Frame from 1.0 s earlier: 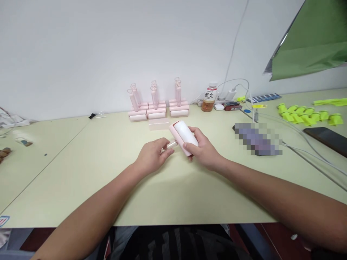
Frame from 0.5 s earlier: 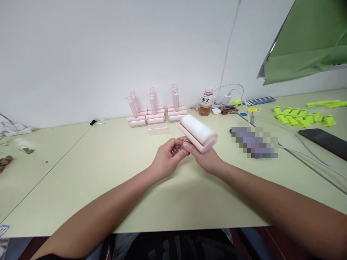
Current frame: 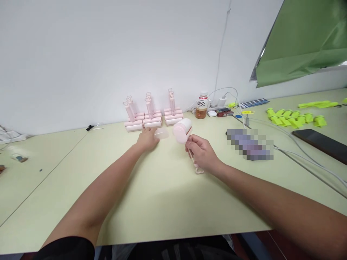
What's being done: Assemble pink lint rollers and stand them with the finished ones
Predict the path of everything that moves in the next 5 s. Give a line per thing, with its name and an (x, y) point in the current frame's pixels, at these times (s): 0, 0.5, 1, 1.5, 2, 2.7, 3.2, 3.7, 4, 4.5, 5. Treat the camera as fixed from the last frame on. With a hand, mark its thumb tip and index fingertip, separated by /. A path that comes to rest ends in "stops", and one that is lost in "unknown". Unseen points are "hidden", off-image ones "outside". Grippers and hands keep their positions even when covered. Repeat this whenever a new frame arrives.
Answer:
pink lint roller: (183, 132) (171, 141) (175, 140) (169, 131) (172, 124) (164, 122) stops
translucent pink roller cover: (161, 134) (164, 130) (172, 135) (171, 135) (175, 128) hidden hidden (174, 126) stops
pink lint roller: (152, 122) (152, 122) (152, 122) (152, 122) (153, 123) (155, 120) (153, 121) (156, 137) (156, 145) (159, 150) (162, 145)
translucent pink roller cover: (153, 126) (153, 126) (153, 126) (153, 126) (154, 126) (162, 122) (176, 127) (182, 137) (181, 138) (185, 137) (190, 135)
left hand: (159, 140)/(157, 129) (164, 131)/(164, 130) (177, 150)/(170, 134) (171, 127)/(168, 131) (155, 115)/(152, 114) (147, 107)/(143, 115) (141, 110)/(140, 119) (155, 125)/(149, 128) (161, 135)/(153, 136) (163, 130)/(157, 136) (161, 142)/(162, 142)
right hand: (185, 142)/(187, 147) (176, 156)/(173, 149) (178, 147)/(176, 150) (174, 129)/(176, 131) (173, 117)/(175, 117) (173, 124)/(175, 123) (172, 131)/(173, 120) (187, 142)/(182, 133) (181, 135)/(178, 126) (177, 151)/(167, 139) (177, 154)/(175, 141)

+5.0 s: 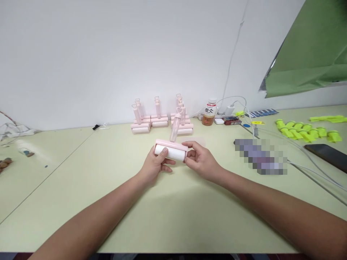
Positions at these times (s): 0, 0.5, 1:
pink lint roller: (171, 150) (172, 161) (179, 164)
left hand: (169, 147)/(168, 146) (173, 160)/(165, 152) (187, 173)/(185, 158)
right hand: (184, 160)/(182, 147) (186, 165)/(182, 160) (183, 170)/(179, 164)

